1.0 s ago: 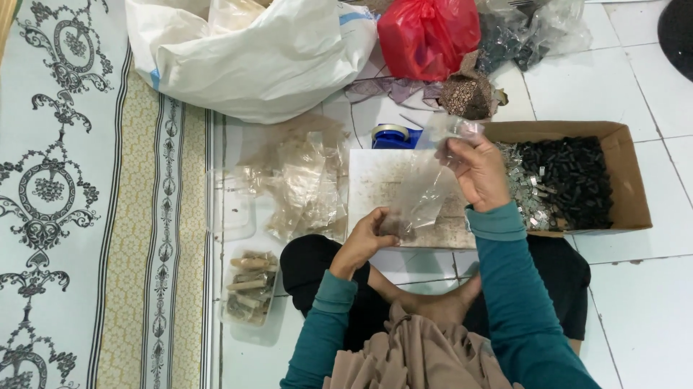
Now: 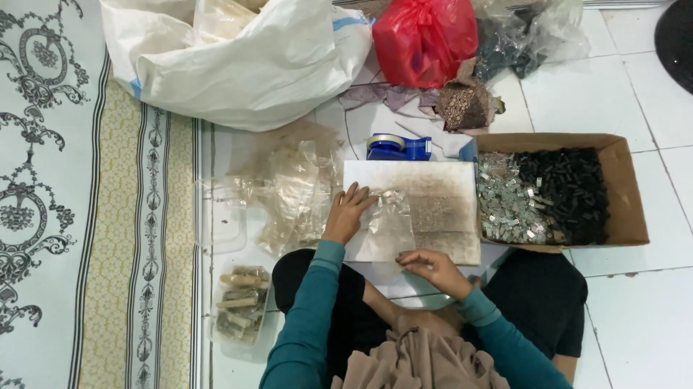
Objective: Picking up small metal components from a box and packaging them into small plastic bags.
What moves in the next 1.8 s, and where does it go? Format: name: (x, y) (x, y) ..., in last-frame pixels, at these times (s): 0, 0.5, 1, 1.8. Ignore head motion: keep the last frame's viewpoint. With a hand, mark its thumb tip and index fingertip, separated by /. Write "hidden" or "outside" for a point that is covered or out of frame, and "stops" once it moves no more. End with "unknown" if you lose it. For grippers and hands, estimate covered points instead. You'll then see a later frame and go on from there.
left hand: (356, 211)/(376, 199) (377, 233)/(391, 227) (372, 239)/(365, 212) (387, 246)/(389, 227)
right hand: (406, 268)/(400, 262) (403, 251)/(399, 247) (391, 221)/(396, 212) (393, 255)/(394, 228)

